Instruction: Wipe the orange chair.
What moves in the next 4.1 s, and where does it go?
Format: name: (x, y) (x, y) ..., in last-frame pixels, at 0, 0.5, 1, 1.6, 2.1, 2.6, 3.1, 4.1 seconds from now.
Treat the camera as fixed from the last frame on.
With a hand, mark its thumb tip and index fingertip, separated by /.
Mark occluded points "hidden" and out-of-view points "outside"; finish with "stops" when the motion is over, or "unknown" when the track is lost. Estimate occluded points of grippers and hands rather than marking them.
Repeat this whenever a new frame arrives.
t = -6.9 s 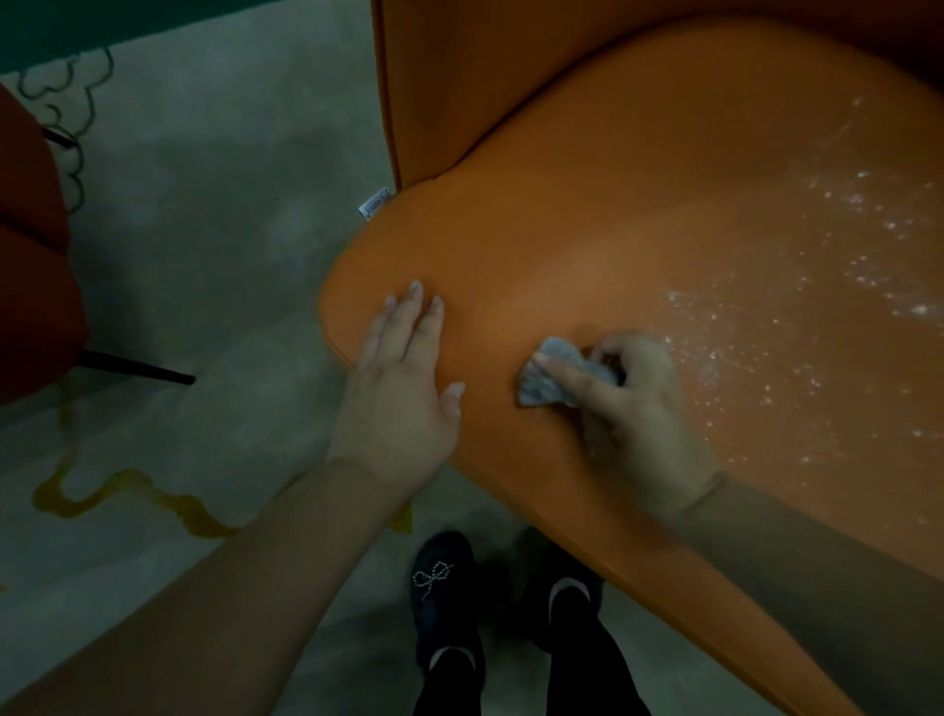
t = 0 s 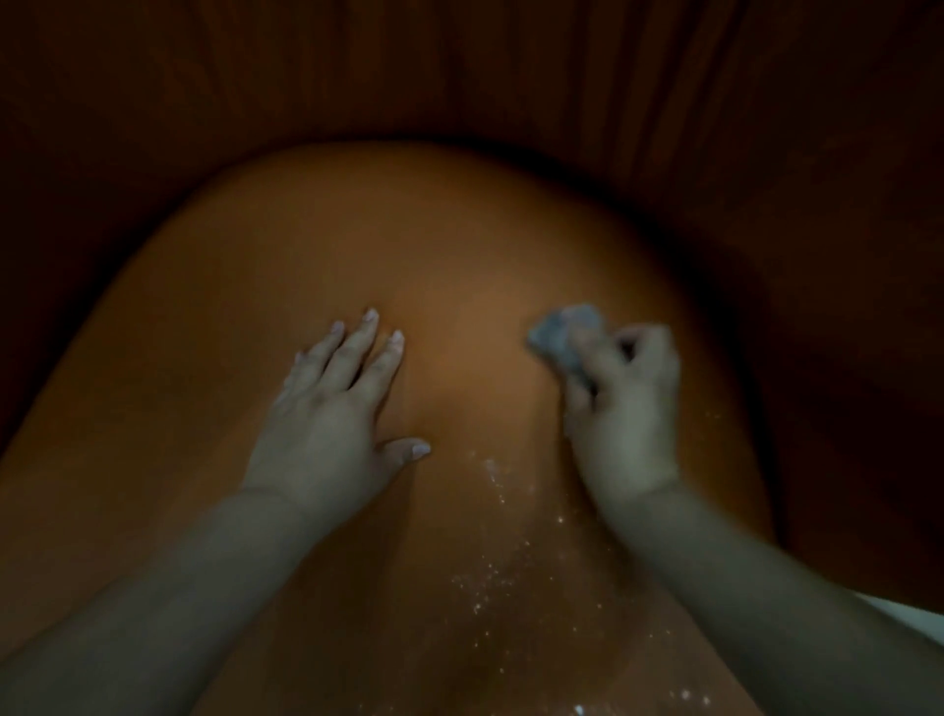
gray cleaning cloth: (568, 338) (555, 380) (541, 428) (476, 474) (443, 597) (467, 644) (449, 608) (388, 661)

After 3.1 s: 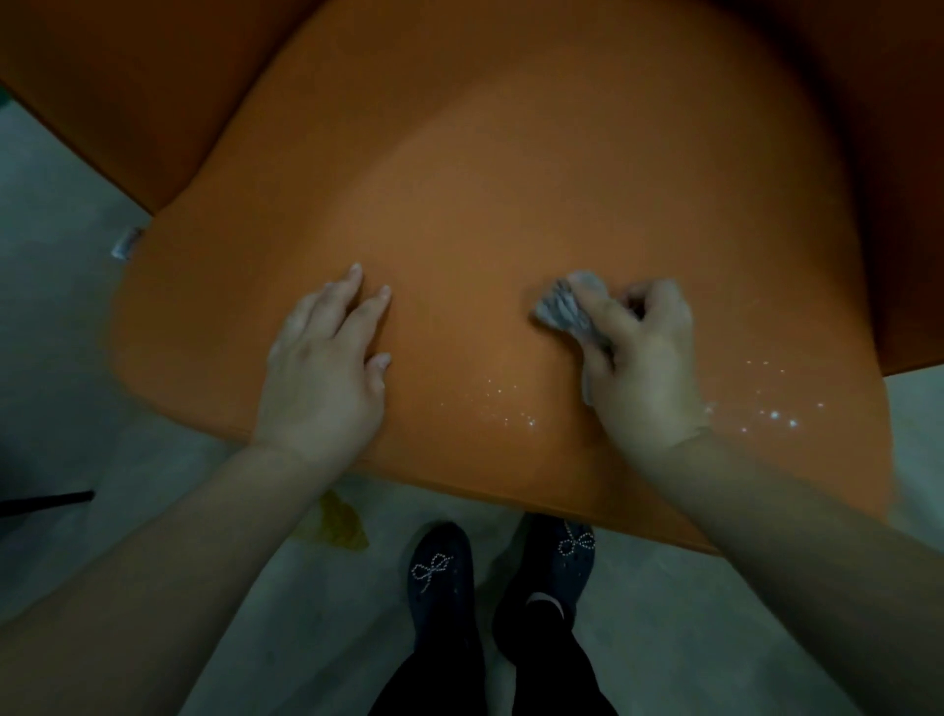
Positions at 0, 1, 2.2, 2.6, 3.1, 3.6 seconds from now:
gray cleaning cloth: (574, 309) (518, 342) (710, 359) (711, 354) (780, 358) (759, 365)
left hand: (379, 351)/(379, 285) (331, 339)/(344, 281) (569, 334)/(576, 274) (588, 333)/(590, 273) stops
right hand: (586, 329)/(576, 274) (519, 382)/(521, 311) (726, 396)/(732, 331) (720, 396)/(736, 327) (771, 391)/(812, 335) (739, 396)/(785, 339)

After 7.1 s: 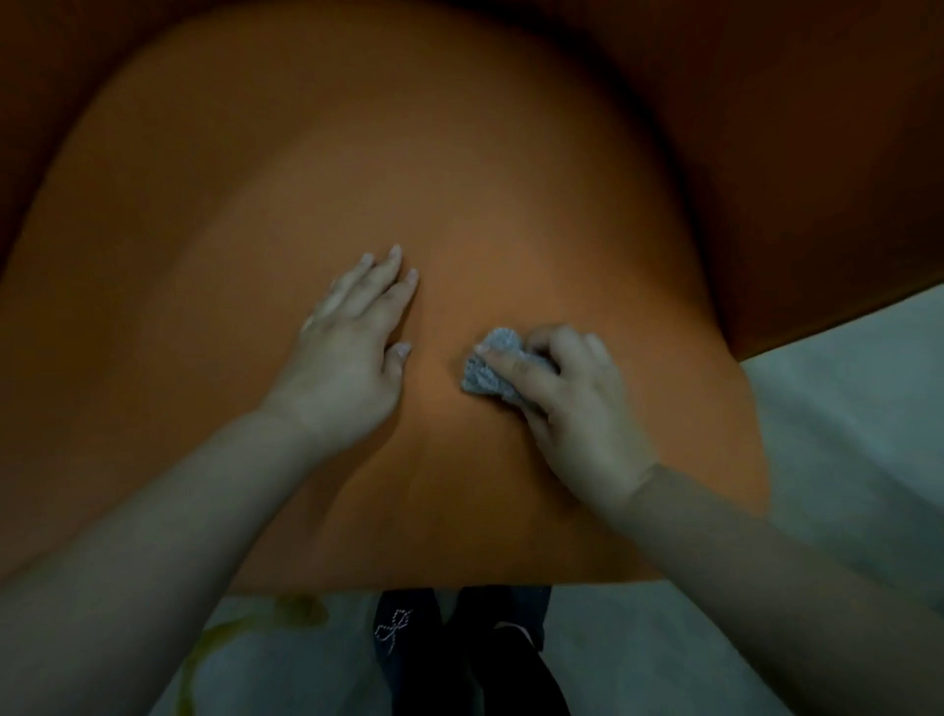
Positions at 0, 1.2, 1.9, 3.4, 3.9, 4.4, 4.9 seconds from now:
gray cleaning cloth: (499, 368) (433, 259) hidden hidden hidden hidden hidden
left hand: (402, 334)/(409, 258) outside unknown
right hand: (521, 381)/(493, 337) (451, 304)/(443, 120) unknown

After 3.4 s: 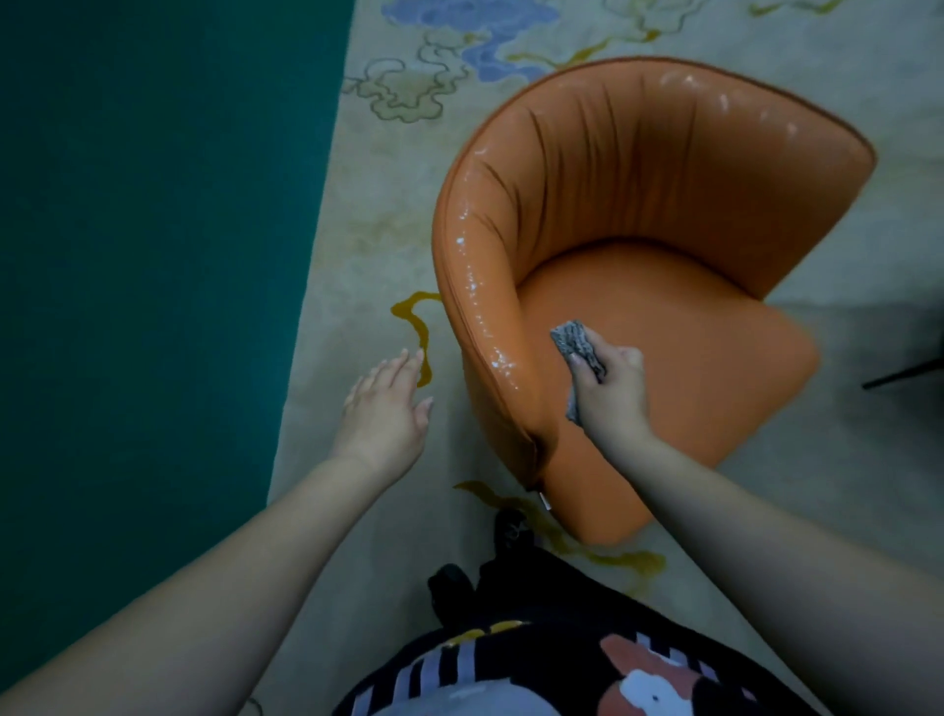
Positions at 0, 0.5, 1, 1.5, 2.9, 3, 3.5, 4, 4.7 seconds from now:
gray cleaning cloth: (577, 348) (548, 351) (502, 348) (503, 353) (510, 382) (502, 368) (492, 344) (502, 332) (493, 323)
left hand: (426, 391)/(413, 345) (474, 346)/(433, 300) (476, 338)/(445, 284) (475, 335)/(445, 277) stops
right hand: (575, 355)/(584, 324) (546, 357)/(555, 329) (503, 361)/(513, 322) (513, 368)/(506, 331) (511, 393)/(500, 363) (503, 372)/(492, 352) (496, 352)/(485, 331) (486, 326)/(490, 320) (490, 329)/(481, 300)

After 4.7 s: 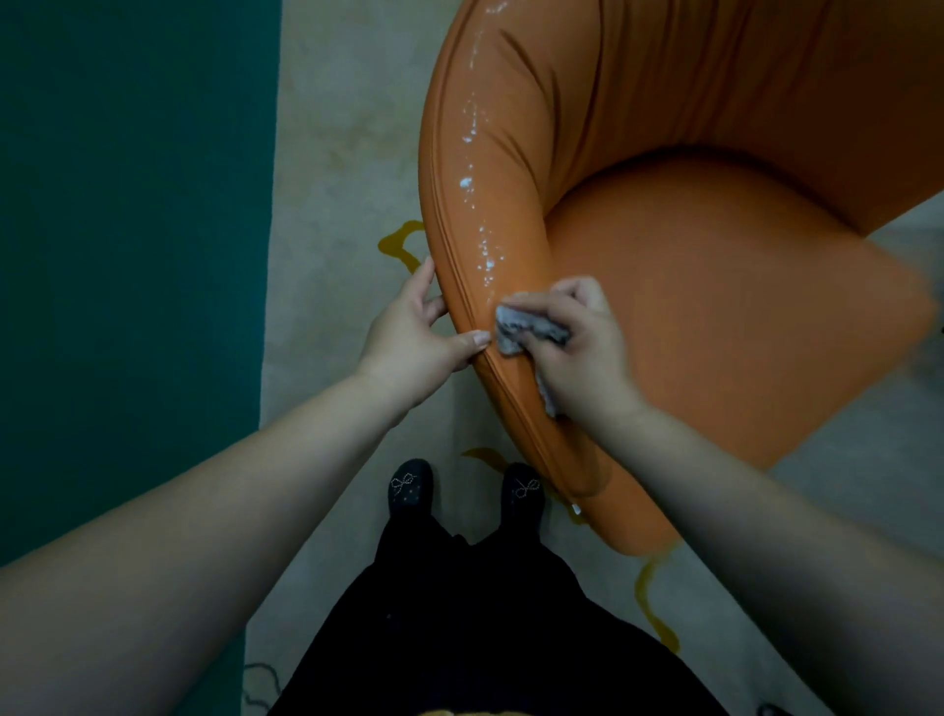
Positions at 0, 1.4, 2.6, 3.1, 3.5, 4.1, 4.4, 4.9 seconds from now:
gray cleaning cloth: (527, 328) (472, 165) (472, 66) (480, 43) outside (509, 2) outside outside
left hand: (492, 339)/(436, 252) (492, 273)/(418, 171) (465, 181)/(444, 82) (466, 161)/(451, 56) (472, 119)/(458, 7) (481, 42)/outside (486, 28)/outside outside
right hand: (519, 333)/(507, 291) (471, 176)/(459, 134) (469, 74)/(460, 34) (482, 55)/(468, 12) outside (500, 22)/outside outside outside

